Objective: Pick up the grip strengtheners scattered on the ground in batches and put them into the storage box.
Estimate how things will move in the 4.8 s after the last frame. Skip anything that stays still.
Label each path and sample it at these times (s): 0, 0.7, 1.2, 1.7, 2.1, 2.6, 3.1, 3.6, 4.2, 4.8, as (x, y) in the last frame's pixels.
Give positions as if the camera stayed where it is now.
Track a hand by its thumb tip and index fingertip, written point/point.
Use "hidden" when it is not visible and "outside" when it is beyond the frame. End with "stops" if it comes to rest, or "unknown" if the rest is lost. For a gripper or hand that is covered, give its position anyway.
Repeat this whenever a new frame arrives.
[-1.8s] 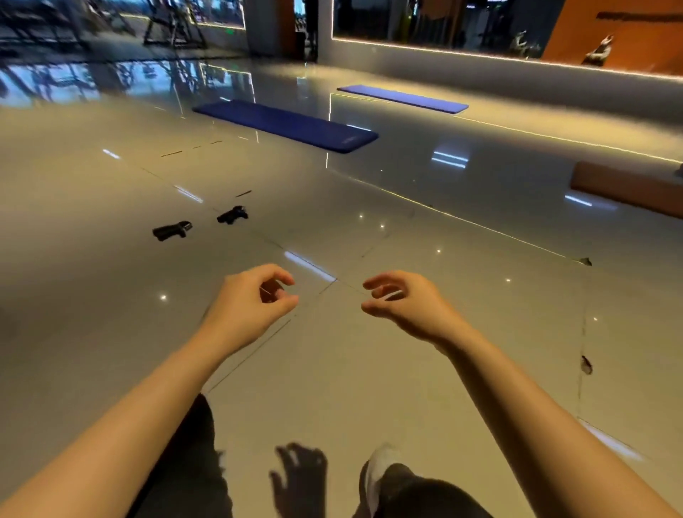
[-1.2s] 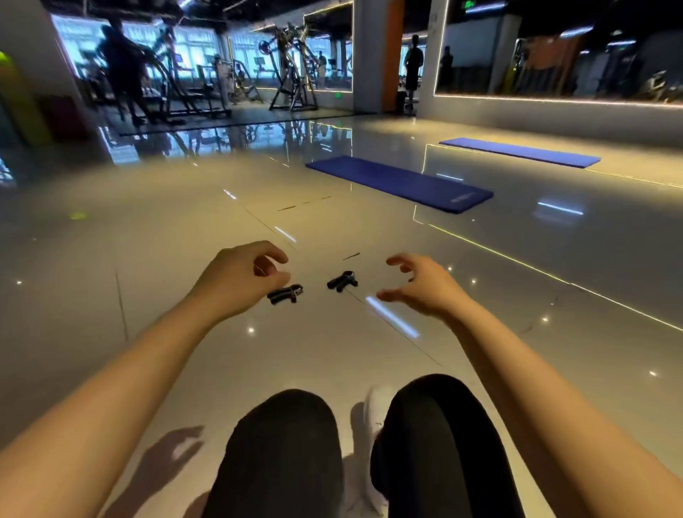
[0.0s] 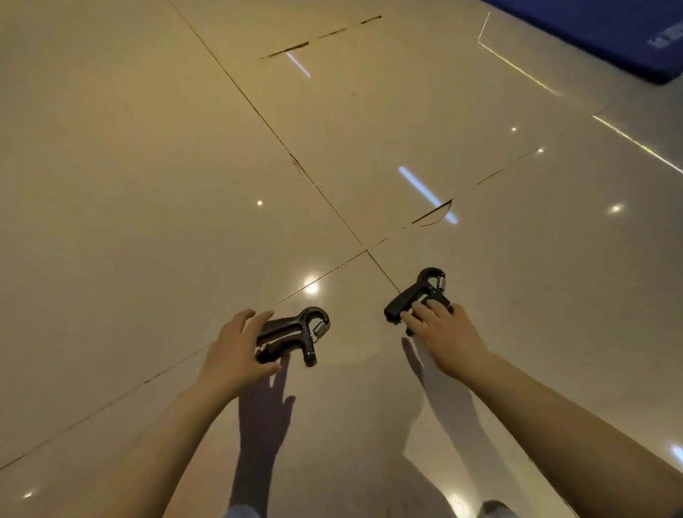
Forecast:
black grip strengthener: (293, 333) (295, 336) (364, 277) hidden hidden hidden hidden hidden hidden hidden
black grip strengthener: (419, 296) (427, 307) (485, 270) hidden hidden hidden hidden hidden hidden hidden
left hand: (282, 361)/(269, 306) (282, 363)/(277, 322) (384, 293)/(362, 230) unknown
right hand: (427, 335)/(403, 304) (406, 336)/(382, 312) (467, 274)/(512, 206) unknown

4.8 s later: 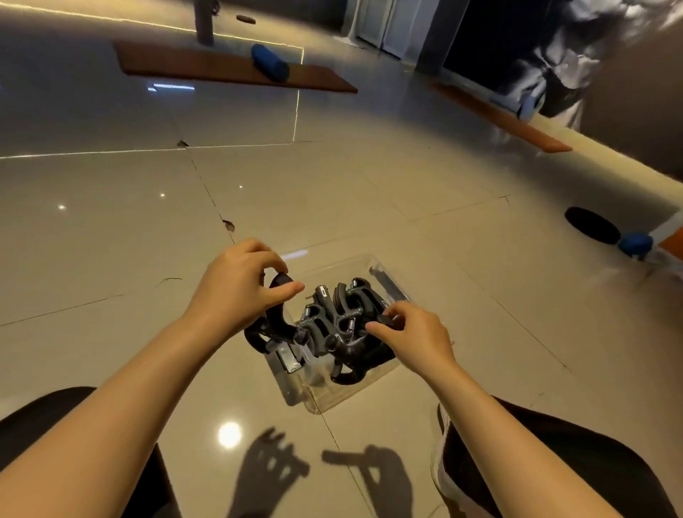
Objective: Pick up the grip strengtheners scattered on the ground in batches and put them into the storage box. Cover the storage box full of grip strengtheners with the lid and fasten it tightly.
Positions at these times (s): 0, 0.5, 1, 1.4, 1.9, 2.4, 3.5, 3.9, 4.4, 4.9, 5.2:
black grip strengthener: (274, 318) (342, 329) (347, 290) (325, 293) (325, 310) (318, 310) (316, 330) (316, 330) (314, 326) stops
black grip strengthener: (361, 350) (396, 296) (380, 264) (360, 287) (366, 305) (362, 309) (332, 322) (321, 312) (365, 296) stops
left hand: (303, 280)/(286, 267) (381, 293)/(347, 290) (373, 263)/(345, 267) (341, 275)/(322, 276) (341, 299)/(323, 299) (344, 319)/(343, 316) (321, 328)/(304, 313) (316, 331)/(300, 311) (317, 332)/(303, 316) (372, 313)/(360, 296) (397, 321)/(380, 305)
right hand: (367, 321)/(381, 320) (407, 277)/(411, 269) (392, 250)/(390, 242) (385, 289)/(381, 282) (387, 315)/(382, 303) (371, 312)/(370, 301) (347, 314)/(334, 287) (335, 303)/(328, 285) (320, 320)/(319, 312) (380, 273)/(374, 264) (430, 306)/(432, 296)

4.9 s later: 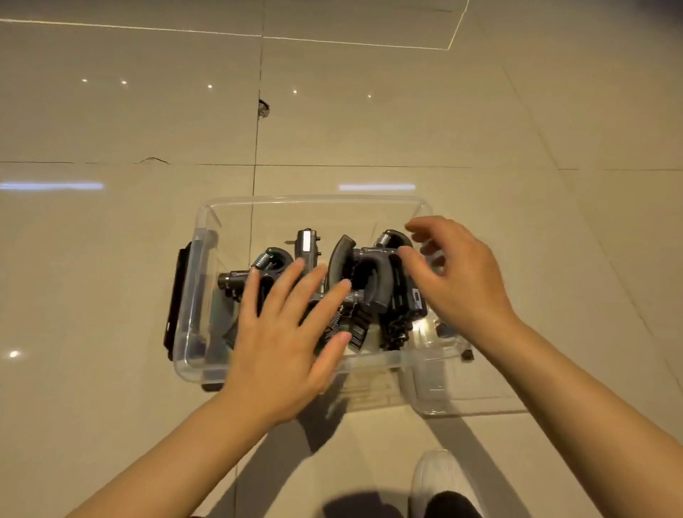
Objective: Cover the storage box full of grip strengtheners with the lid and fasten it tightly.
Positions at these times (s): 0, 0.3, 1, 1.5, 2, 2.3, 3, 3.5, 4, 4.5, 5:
clear box lid with black handle: (470, 347) (470, 347) (482, 331) (508, 278) (326, 262) (305, 278) (326, 279) stops
left hand: (342, 326)/(339, 278) (404, 356)/(394, 305) (404, 355)/(393, 303) (409, 354)/(404, 294) (317, 319)/(322, 266) (305, 368)/(295, 306) (243, 300)/(217, 249) (331, 320)/(320, 265) (359, 331)/(343, 283) (222, 311)/(188, 268) (218, 336)/(161, 292)
right hand: (401, 245)/(401, 222) (513, 337)/(530, 319) (548, 362)/(557, 360) (570, 303)/(573, 281) (396, 351)/(380, 324) (383, 365)/(362, 341) (436, 271)/(450, 246) (443, 271)/(472, 270) (443, 289)/(461, 266) (288, 320)/(297, 271) (263, 329)/(274, 281)

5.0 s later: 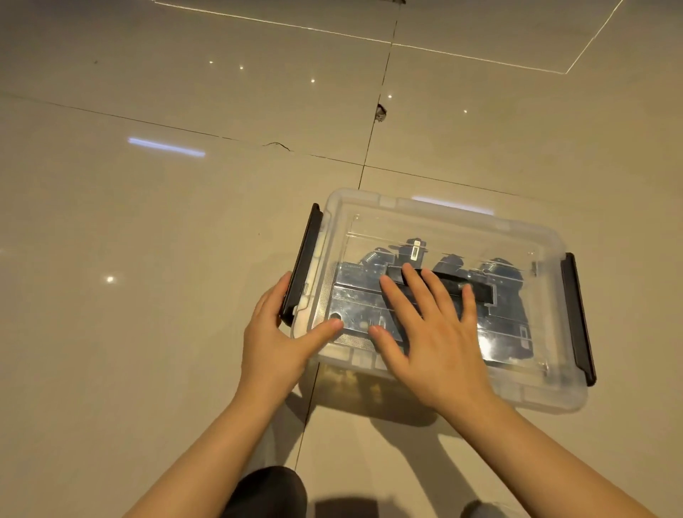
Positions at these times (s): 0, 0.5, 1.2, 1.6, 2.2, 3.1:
clear plastic storage box: (435, 310) (435, 310) (427, 375) outside hidden hidden
clear box lid with black handle: (440, 292) (440, 292) (440, 359) outside hidden hidden
left hand: (338, 320)/(293, 266) (361, 289)/(336, 225) (396, 393)/(427, 320) outside unknown
right hand: (373, 323)/(385, 281) (399, 307)/(419, 259) (435, 354)/(467, 347) outside unknown

